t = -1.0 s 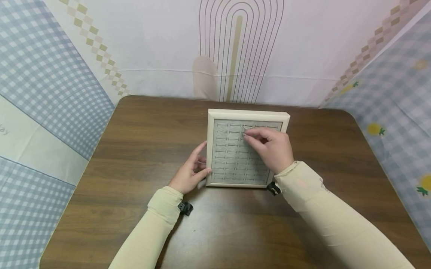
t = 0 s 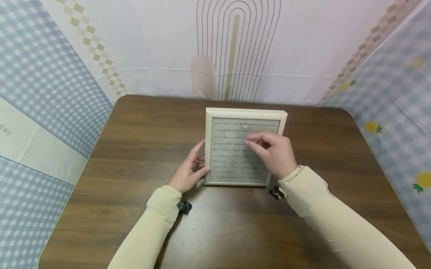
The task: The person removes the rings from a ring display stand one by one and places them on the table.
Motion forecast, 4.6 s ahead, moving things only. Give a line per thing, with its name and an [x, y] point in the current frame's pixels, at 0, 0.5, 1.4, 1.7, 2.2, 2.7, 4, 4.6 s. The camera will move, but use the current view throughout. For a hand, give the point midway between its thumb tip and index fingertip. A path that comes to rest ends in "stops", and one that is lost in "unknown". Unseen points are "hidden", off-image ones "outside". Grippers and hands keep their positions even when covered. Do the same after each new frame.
silver ring: hidden [254, 149] [282, 168] [288, 171] [293, 184] [293, 190] [296, 192] [296, 192]

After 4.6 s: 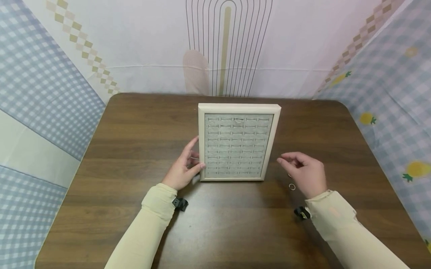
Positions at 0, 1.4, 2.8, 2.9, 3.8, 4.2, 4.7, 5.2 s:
silver ring: [239, 121] [239, 121] [237, 121] [237, 122] [239, 127] [248, 137] [268, 149] [283, 156]
right hand: [282, 159] [254, 130] [238, 124] [238, 124] [240, 131] [250, 142] [268, 153] [282, 161]

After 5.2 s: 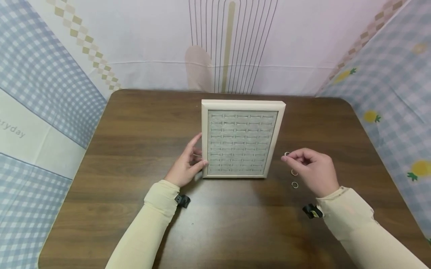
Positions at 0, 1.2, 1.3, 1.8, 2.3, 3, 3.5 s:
silver ring: [287, 155] [303, 179] [303, 180] [304, 184] stops
right hand: [287, 160] [304, 181] [303, 183] [304, 186] [304, 185] [303, 178] [295, 168]

